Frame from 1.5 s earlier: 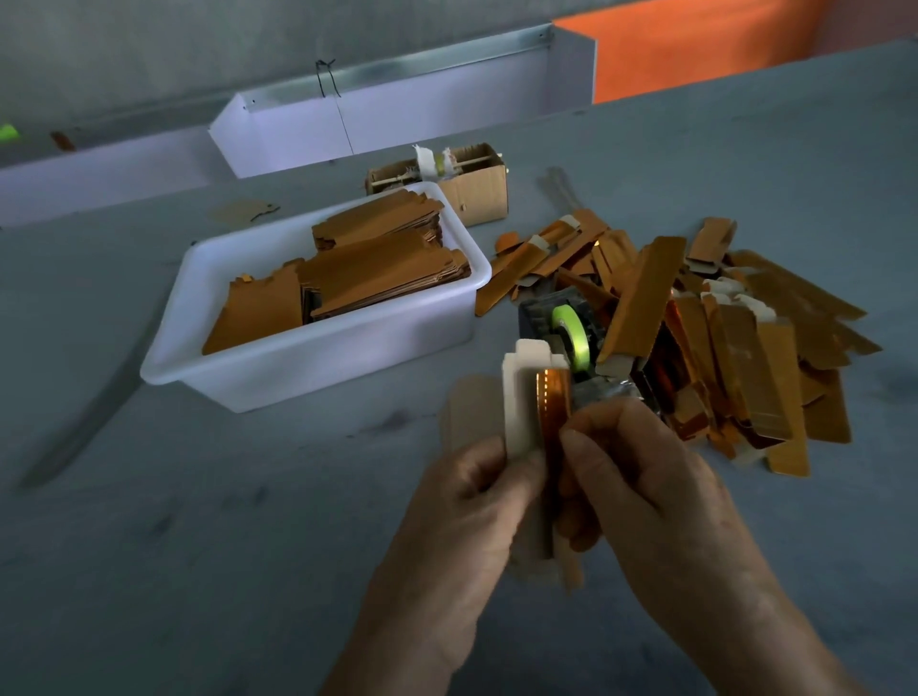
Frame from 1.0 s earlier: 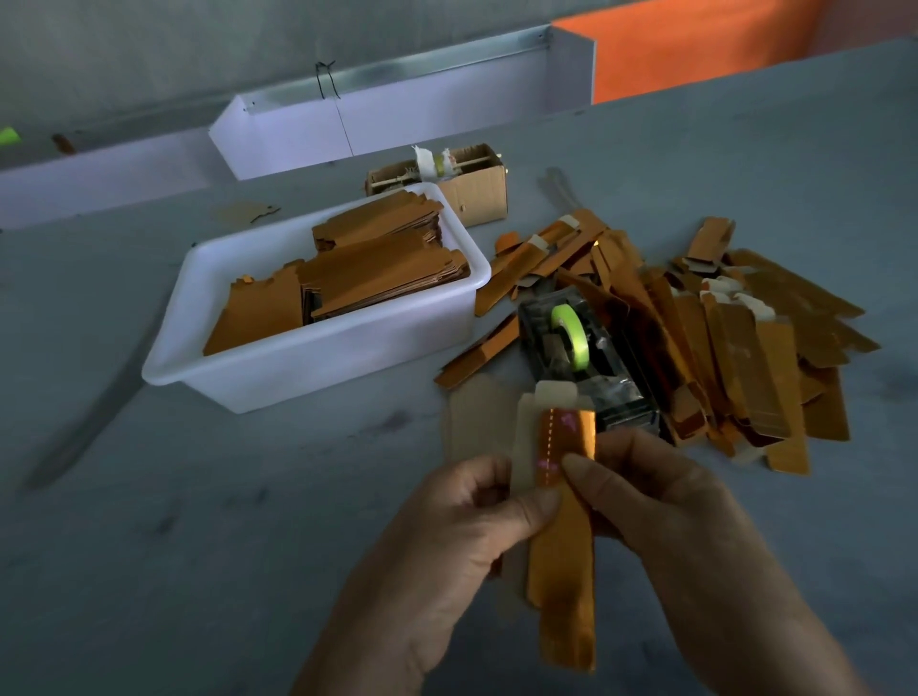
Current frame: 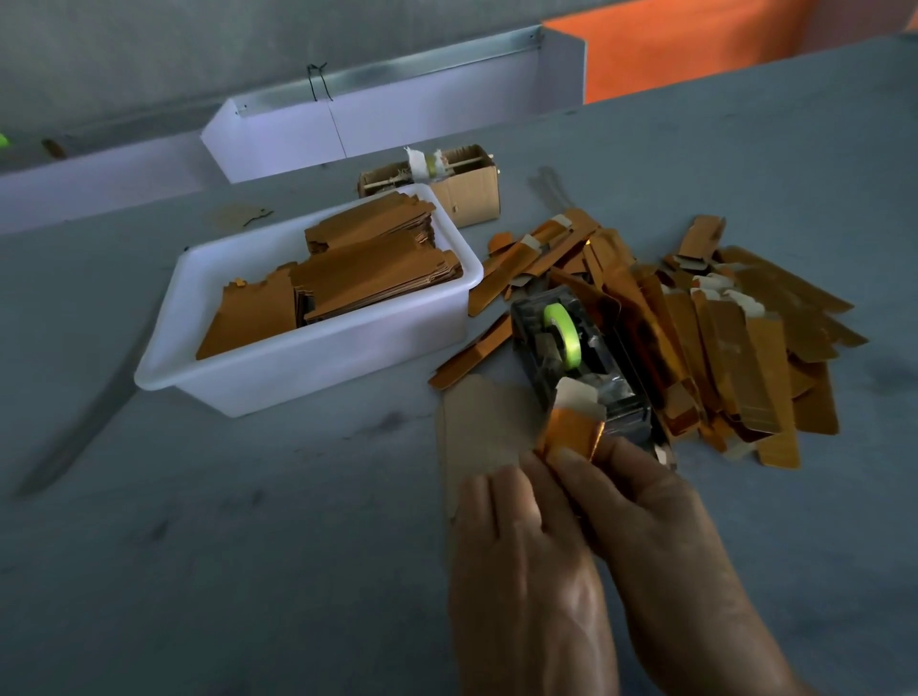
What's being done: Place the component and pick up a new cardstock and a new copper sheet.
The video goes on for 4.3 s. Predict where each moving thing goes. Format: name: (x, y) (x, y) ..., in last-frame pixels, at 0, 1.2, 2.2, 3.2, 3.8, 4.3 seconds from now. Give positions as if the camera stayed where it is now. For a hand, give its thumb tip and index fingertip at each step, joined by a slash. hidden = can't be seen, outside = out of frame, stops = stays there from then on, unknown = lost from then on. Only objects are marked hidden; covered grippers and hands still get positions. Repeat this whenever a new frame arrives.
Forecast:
copper foil cardstock sleeve: (569, 445) (563, 421) (578, 399) (603, 434) (608, 437) (597, 426)
left hand: (543, 558)/(546, 514) (554, 424)/(561, 435) (571, 408)/(577, 415) (597, 432)/(604, 435) (594, 431)/(613, 447) (571, 440)/(592, 457)
right hand: (544, 454)/(533, 460) (606, 381)/(606, 401) (612, 412)/(622, 429) (606, 445)/(573, 424) (595, 435)/(617, 380) (562, 443)/(634, 399)

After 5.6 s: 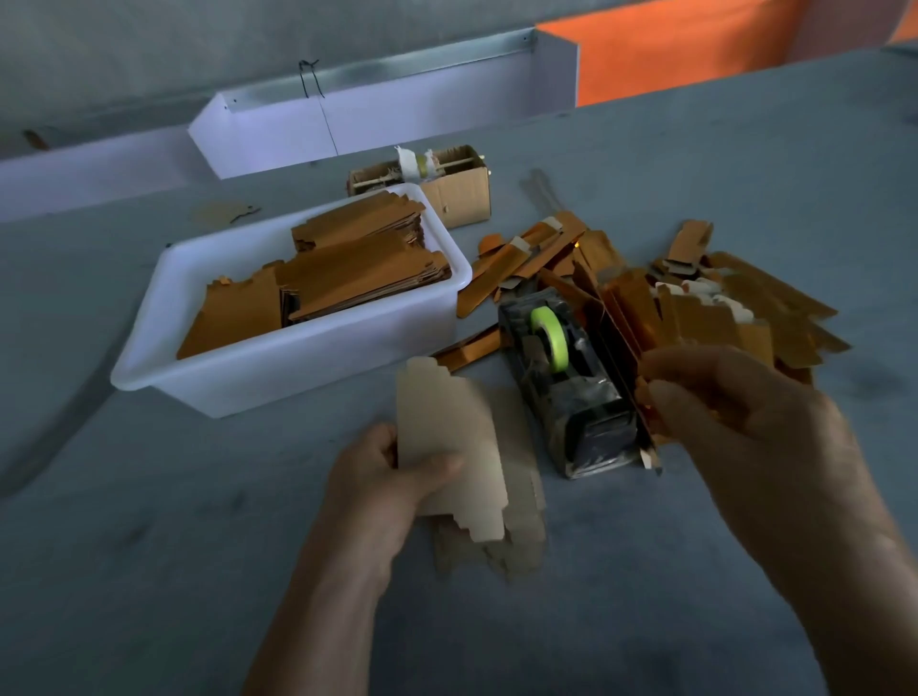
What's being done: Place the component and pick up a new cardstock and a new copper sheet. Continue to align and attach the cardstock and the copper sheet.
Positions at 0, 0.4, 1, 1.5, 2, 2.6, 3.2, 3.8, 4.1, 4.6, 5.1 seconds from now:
copper foil cardstock sleeve: (450, 448) (489, 463) (491, 445) (540, 525) (549, 494) (547, 490) (527, 475) (558, 433) (569, 442) (594, 426) (600, 425)
left hand: (465, 458)/(444, 434) (527, 500)/(496, 448) (515, 468)/(519, 483) (552, 506)/(568, 509) (524, 470)/(539, 468) (516, 508)/(541, 476) (528, 473)/(528, 486) (541, 411)/(554, 416) (551, 424)/(565, 432) (573, 403)/(585, 417) (581, 400)/(587, 410)
right hand: (653, 383)/(638, 360) (521, 481)/(524, 468) (535, 454)/(519, 477) (534, 481)/(499, 467) (535, 458)/(520, 445) (535, 457)/(511, 470) (633, 380)/(618, 377) (579, 388)/(581, 402) (610, 386)/(601, 400) (601, 423)/(605, 435) (638, 414)/(634, 414)

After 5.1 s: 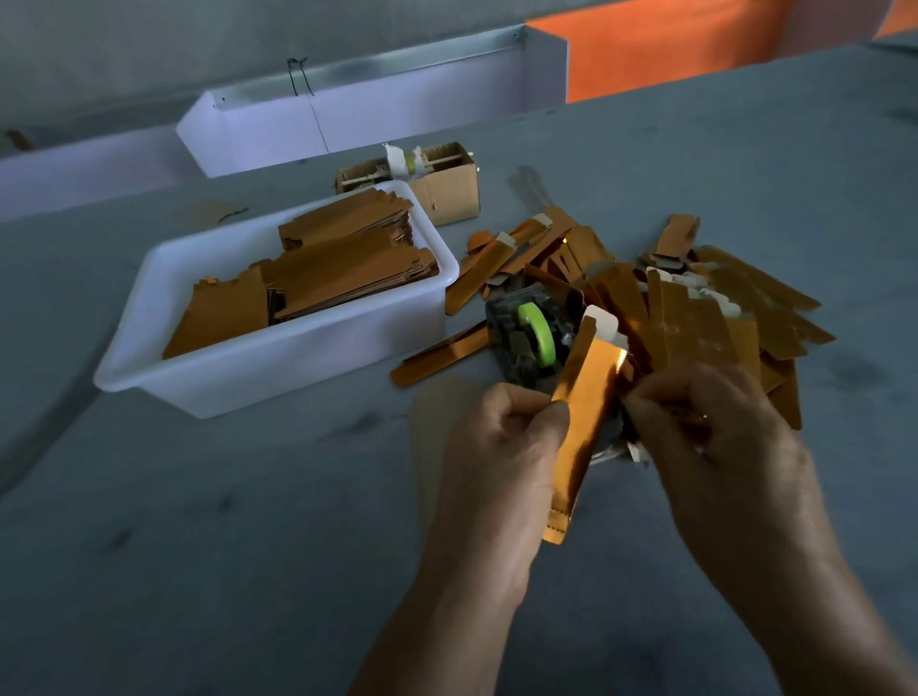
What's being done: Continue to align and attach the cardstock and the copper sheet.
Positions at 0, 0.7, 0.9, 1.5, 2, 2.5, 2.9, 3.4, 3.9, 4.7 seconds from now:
copper foil cardstock sleeve: (582, 419) (577, 473) (579, 463) (585, 439) (564, 418) (662, 312) (666, 318) (672, 327) (679, 338) (679, 338)
copper foil cardstock sleeve: (435, 423) (435, 423) (435, 423) (435, 423) (435, 423) (435, 423) (485, 451) (482, 445) (487, 458) (526, 434)
left hand: (565, 394)/(572, 405) (576, 442)/(586, 460) (577, 447)/(590, 459) (561, 447)/(587, 471) (541, 426)/(560, 437) (469, 429)/(450, 431) (461, 487)/(419, 449) (419, 453)/(416, 467) (445, 465)/(432, 465) (542, 479)/(511, 430)
right hand: (622, 408)/(618, 408) (581, 455)/(596, 402) (590, 464)/(594, 414) (564, 440)/(596, 408) (543, 442)/(558, 424) (660, 292)/(660, 295) (611, 316)/(616, 289) (617, 336)/(610, 316) (606, 364)/(597, 345) (548, 428)/(545, 408)

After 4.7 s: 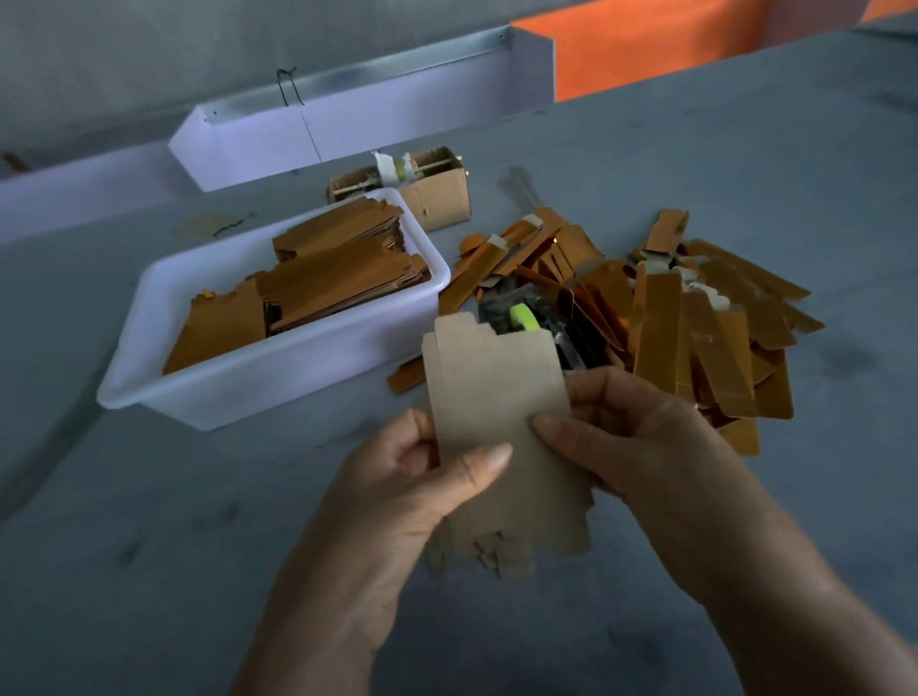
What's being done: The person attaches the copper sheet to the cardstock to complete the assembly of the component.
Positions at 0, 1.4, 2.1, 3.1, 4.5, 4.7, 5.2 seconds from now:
copper foil cardstock sleeve: (505, 435) (527, 488) (531, 451) (547, 430) (574, 412) (573, 414) (576, 437)
left hand: (533, 477)/(503, 430) (523, 458)/(518, 439) (523, 481)/(527, 441) (531, 421)/(546, 428) (558, 390)/(561, 394) (560, 397)/(560, 403) (568, 438)/(582, 428)
right hand: (538, 427)/(535, 407) (528, 444)/(516, 438) (503, 437)/(499, 446) (560, 382)/(563, 388) (606, 422)/(601, 425) (635, 397)/(636, 400) (582, 447)/(558, 415)

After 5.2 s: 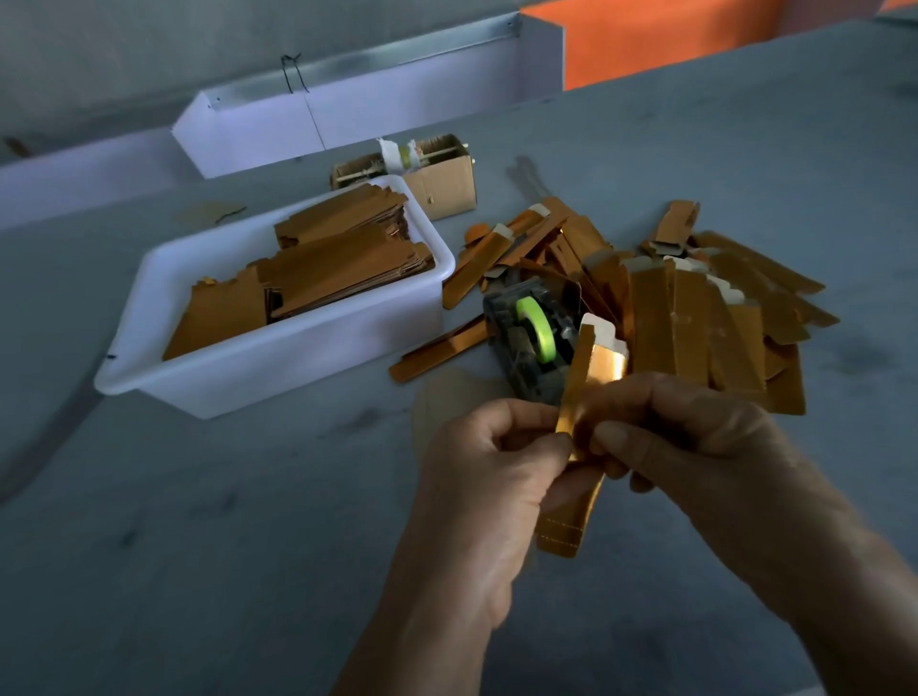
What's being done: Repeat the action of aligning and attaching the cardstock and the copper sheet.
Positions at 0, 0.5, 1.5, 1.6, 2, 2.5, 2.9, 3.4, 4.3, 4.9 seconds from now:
copper foil cardstock sleeve: (584, 431) (578, 436) (580, 428) (606, 386) (705, 310) (738, 315) hidden hidden hidden hidden
copper foil cardstock sleeve: (445, 403) (445, 403) (445, 403) (445, 403) (482, 439) (472, 440) (475, 443) (467, 431) (480, 439) (525, 500)
left hand: (575, 431)/(590, 421) (584, 432)/(585, 427) (538, 428)/(539, 397) (485, 423)/(488, 404) (502, 477)/(444, 451) (425, 468)/(429, 469) (454, 454)/(448, 475) (434, 452)/(454, 419) (510, 437)/(521, 457) (526, 480)/(532, 459)
right hand: (589, 441)/(565, 407) (568, 446)/(590, 400) (584, 435)/(555, 421) (604, 383)/(586, 381) (706, 306)/(733, 261) (651, 355)/(638, 326) (621, 370)/(603, 348) (586, 389)/(569, 380) (513, 437)/(504, 457) (540, 458)/(508, 457)

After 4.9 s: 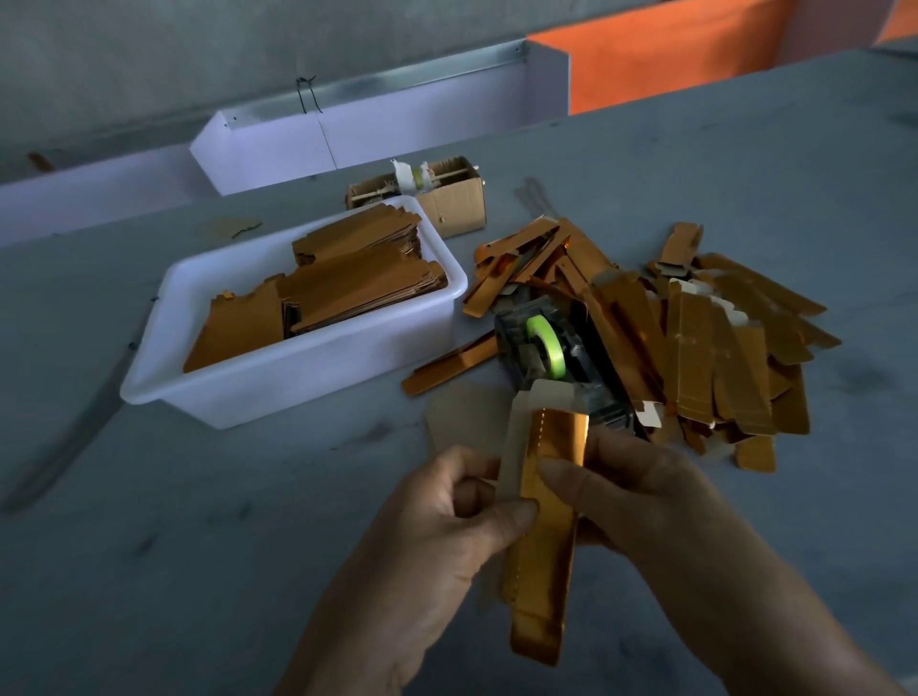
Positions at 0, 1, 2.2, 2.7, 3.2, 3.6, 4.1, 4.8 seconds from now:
copper foil cardstock sleeve: (544, 509) (570, 446) (543, 446) (574, 438) (553, 422) (581, 421) (585, 445) (596, 459)
left hand: (539, 493)/(545, 472) (556, 545)/(560, 498) (524, 430)/(535, 441) (547, 422)/(569, 433) (533, 410)/(548, 419) (563, 394)/(568, 403) (574, 423)/(586, 438) (591, 467)/(612, 459)
right hand: (554, 471)/(521, 470) (534, 448)/(531, 460) (589, 397)/(591, 405) (578, 387)/(579, 403) (601, 426)/(606, 441) (600, 433)/(606, 445) (643, 460)/(599, 443) (588, 462)/(607, 420)

